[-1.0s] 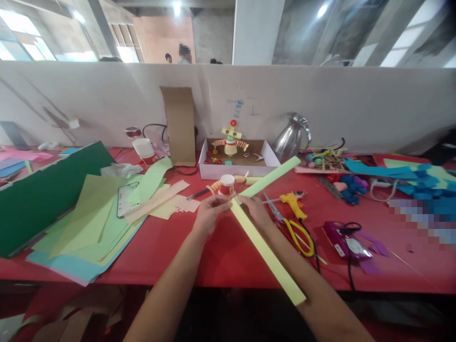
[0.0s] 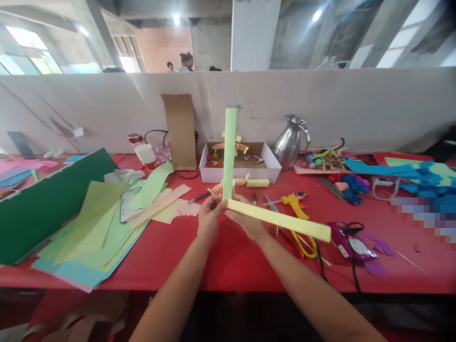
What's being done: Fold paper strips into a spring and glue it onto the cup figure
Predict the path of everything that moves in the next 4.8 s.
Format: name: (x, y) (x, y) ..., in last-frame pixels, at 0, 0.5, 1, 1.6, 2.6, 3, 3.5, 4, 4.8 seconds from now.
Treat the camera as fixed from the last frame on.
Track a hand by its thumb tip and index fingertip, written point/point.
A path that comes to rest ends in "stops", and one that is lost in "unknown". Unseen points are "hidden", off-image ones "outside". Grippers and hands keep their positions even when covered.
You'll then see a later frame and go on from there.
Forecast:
right hand: (227, 209)/(227, 198) (236, 201)/(235, 200) stops

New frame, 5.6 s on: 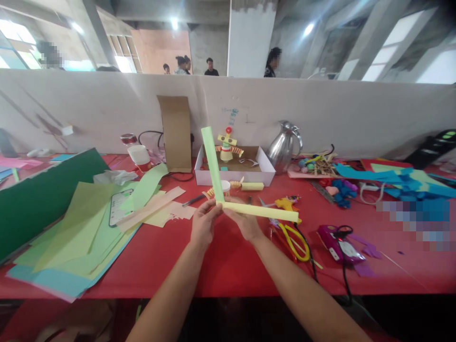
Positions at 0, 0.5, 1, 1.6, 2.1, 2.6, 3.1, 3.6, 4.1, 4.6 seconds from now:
yellow and green interfolded paper strips: (222, 204) (226, 207) (225, 208) (231, 208) (227, 204) (227, 201) (225, 204) (227, 204) (225, 207) (224, 208)
right hand: (226, 209)/(224, 199) (232, 203)/(229, 202) (228, 207)/(226, 205) (231, 206)/(232, 206) (236, 199)/(229, 201) (228, 205)/(225, 200) (227, 207)/(226, 203) (230, 206)/(228, 207) stops

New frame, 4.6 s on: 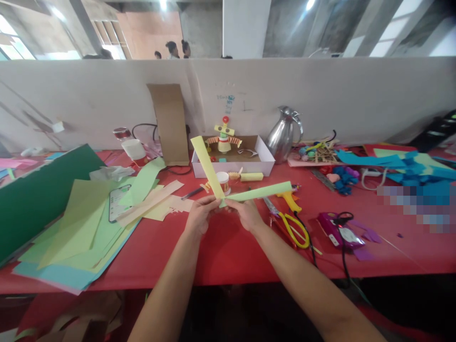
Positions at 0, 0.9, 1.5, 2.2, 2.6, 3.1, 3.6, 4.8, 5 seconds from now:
yellow and green interfolded paper strips: (222, 199) (225, 202) (229, 202) (223, 201) (218, 196) (196, 193) (220, 197) (225, 201) (228, 201)
left hand: (222, 200)/(222, 197) (222, 203)/(220, 200) (226, 204)/(223, 201) (223, 202)/(222, 195) (215, 196)/(214, 195) (197, 190)/(194, 194) (218, 196)/(216, 199) (218, 200)/(220, 199) (224, 203)/(222, 199)
right hand: (225, 200)/(226, 201) (228, 201)/(229, 198) (229, 197)/(227, 195) (224, 203)/(221, 200) (224, 199)/(222, 194) (210, 226)/(209, 225) (221, 202)/(220, 197) (228, 199)/(227, 196) (228, 198)/(227, 196)

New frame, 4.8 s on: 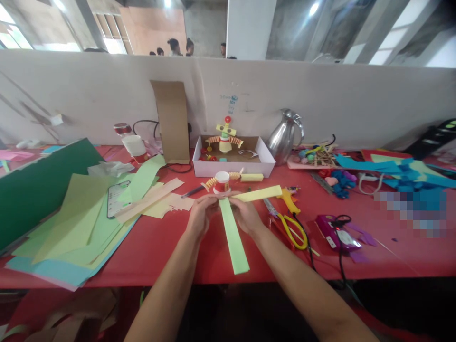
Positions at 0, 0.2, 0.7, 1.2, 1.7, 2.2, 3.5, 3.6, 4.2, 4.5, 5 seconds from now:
yellow and green interfolded paper strips: (226, 200) (228, 201) (224, 200) (223, 195) (226, 198) (227, 200) (224, 198) (224, 198) (212, 194) (214, 195) (223, 196)
left hand: (219, 199)/(221, 198) (225, 202)/(223, 198) (221, 198)/(220, 199) (220, 194)/(219, 196) (223, 199)/(222, 196) (222, 200)/(221, 198) (223, 199)/(221, 194) (222, 199)/(221, 195) (213, 192)/(212, 193) (214, 194)/(214, 195) (221, 197)/(219, 198)
right hand: (229, 198)/(228, 196) (229, 198)/(227, 196) (228, 200)/(228, 192) (226, 196)/(223, 196) (229, 197)/(228, 196) (230, 199)/(229, 196) (224, 202)/(220, 200) (225, 202)/(221, 200) (250, 182)/(241, 186) (218, 205)/(221, 189) (225, 200)/(222, 200)

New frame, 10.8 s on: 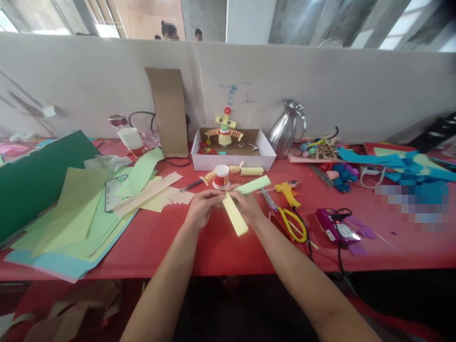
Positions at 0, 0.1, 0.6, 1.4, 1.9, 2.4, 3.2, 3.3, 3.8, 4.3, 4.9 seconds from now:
yellow and green interfolded paper strips: (228, 197) (228, 196) (221, 187) (224, 192) (224, 194) (227, 196) (225, 193) (225, 194) (224, 195) (217, 188) (221, 194)
left hand: (224, 196)/(223, 194) (224, 196)/(222, 193) (219, 189)/(215, 188) (222, 192)/(222, 188) (221, 192)/(218, 190) (220, 192)/(221, 191) (222, 193)/(221, 186) (222, 194)/(221, 186) (222, 193)/(222, 190) (217, 190)/(213, 188) (221, 193)/(217, 193)
right hand: (229, 192)/(228, 192) (230, 190)/(228, 190) (220, 195)/(217, 186) (226, 192)/(225, 191) (228, 191)/(227, 189) (230, 193)/(228, 191) (226, 193)/(226, 188) (226, 193)/(226, 189) (226, 195)/(227, 191) (220, 200)/(221, 182) (226, 193)/(224, 188)

